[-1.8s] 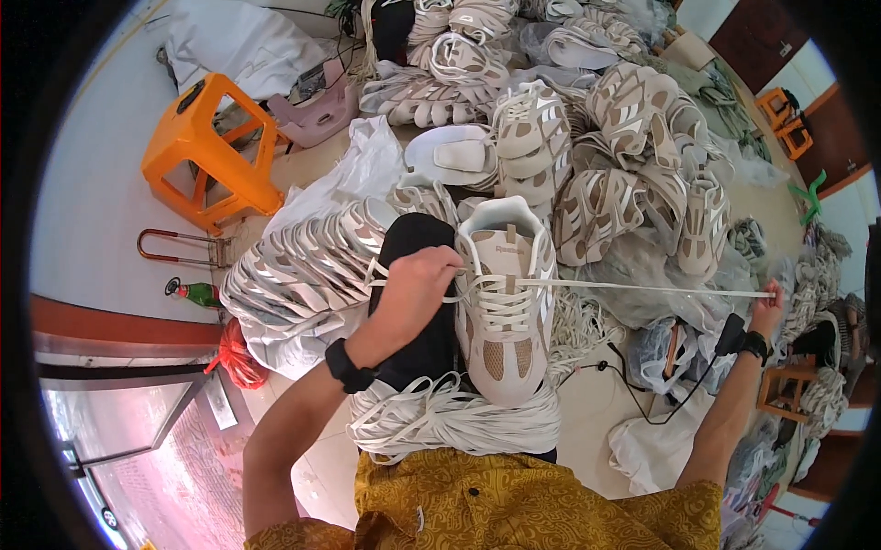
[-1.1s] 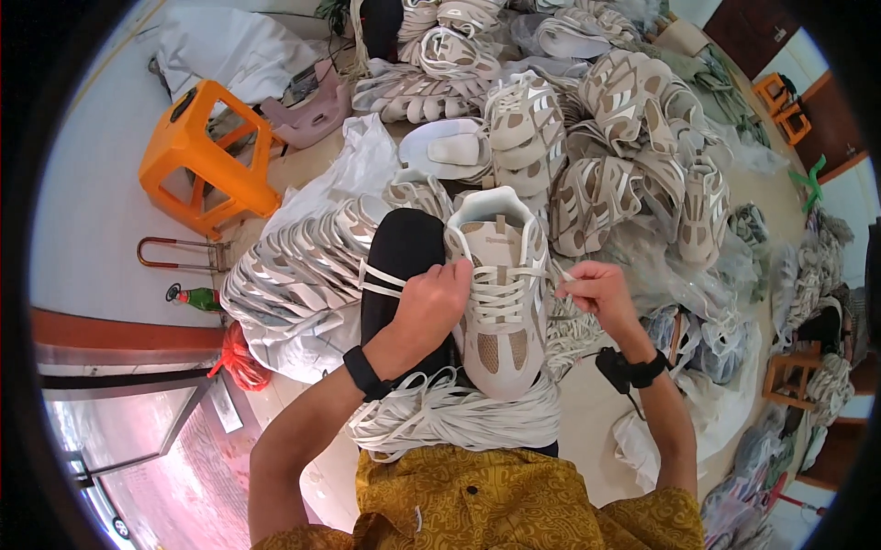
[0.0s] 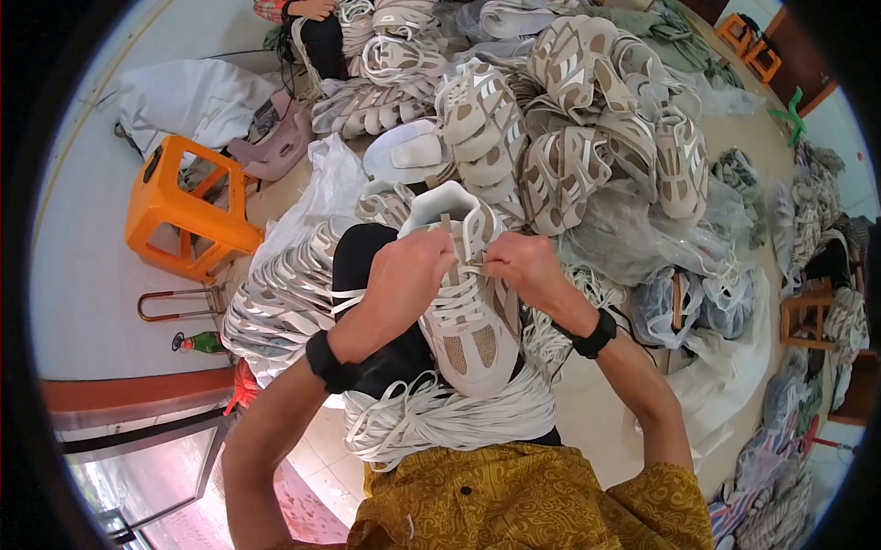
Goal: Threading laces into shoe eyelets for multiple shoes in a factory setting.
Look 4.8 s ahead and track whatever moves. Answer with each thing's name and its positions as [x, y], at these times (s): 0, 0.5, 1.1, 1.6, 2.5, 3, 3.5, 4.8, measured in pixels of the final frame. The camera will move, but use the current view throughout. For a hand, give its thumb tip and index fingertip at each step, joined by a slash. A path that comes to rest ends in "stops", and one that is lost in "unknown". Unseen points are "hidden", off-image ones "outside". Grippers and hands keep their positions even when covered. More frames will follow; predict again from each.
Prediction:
beige and white sneaker upper: [464, 291] [465, 293] [454, 298] [448, 296] [455, 290] [457, 285] [444, 287] [458, 289]
flat cream shoelace: [458, 286] [459, 292] [423, 289] [438, 268] [450, 266] [454, 265] [436, 268] [442, 281]
left hand: [450, 261]/[452, 254] [470, 259]/[468, 258] [306, 277]/[314, 278] [175, 251]/[180, 236] [205, 247]/[207, 232] [184, 289]/[183, 279] [141, 303]/[136, 291] [408, 273]/[409, 271]
right hand: [489, 268]/[493, 262] [486, 272]/[491, 264] [466, 293]/[473, 274] [677, 113]/[661, 113] [736, 160]/[727, 158] [745, 147]/[737, 144] [758, 168]/[751, 161] [448, 288]/[452, 281]

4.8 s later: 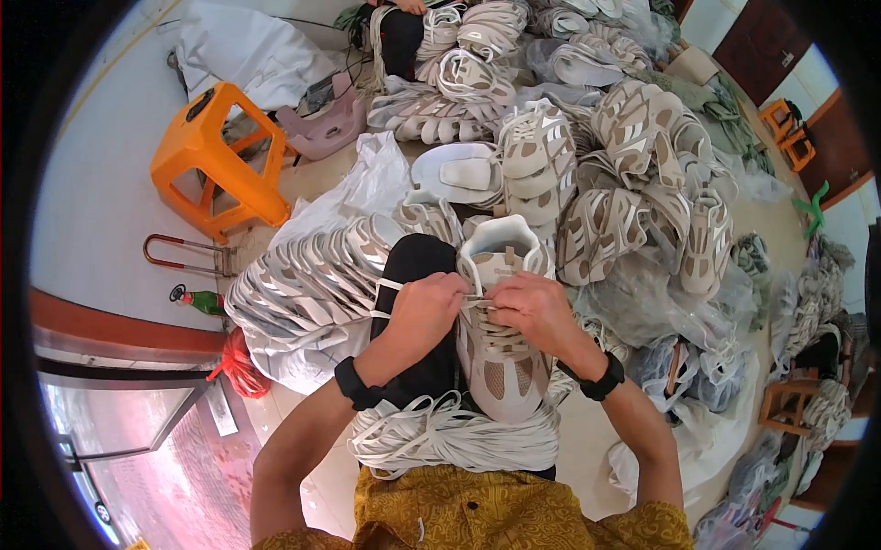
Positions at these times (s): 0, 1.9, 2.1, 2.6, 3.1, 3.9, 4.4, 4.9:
beige and white sneaker upper: [504, 319] [503, 323] [503, 322] [494, 332] [497, 325] [520, 344] [506, 319] [506, 319]
flat cream shoelace: [490, 308] [500, 316] [497, 318] [483, 322] [493, 320] [499, 315] [504, 291] [504, 291]
left hand: [458, 292]/[460, 291] [511, 278]/[512, 281] [513, 286]/[514, 287] [473, 305]/[468, 316] [505, 292]/[506, 291] [506, 279]/[514, 277] [227, 219]/[234, 214] [237, 178]/[246, 170]
right hand: [496, 316]/[499, 310] [535, 299]/[538, 295] [532, 289]/[534, 286] [519, 305]/[519, 296] [530, 308]/[533, 299] [485, 320]/[488, 304] [724, 244]/[713, 237] [754, 241]/[744, 231]

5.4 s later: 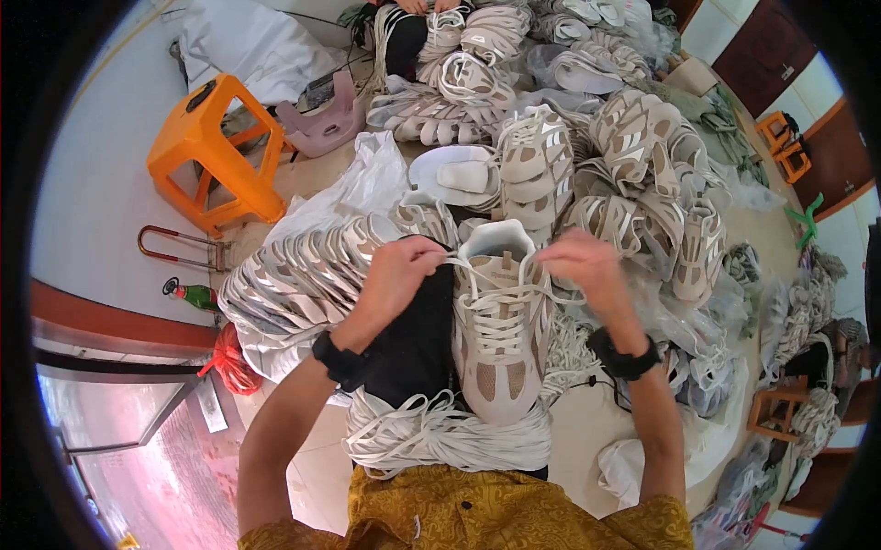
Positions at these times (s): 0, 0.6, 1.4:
flat cream shoelace: [497, 297] [482, 308] [492, 305]
left hand: [430, 255]/[434, 252] [453, 283]/[451, 280] [463, 290]/[452, 284]
right hand: [555, 267]/[549, 264] [493, 313]/[492, 306] [528, 283]/[530, 278]

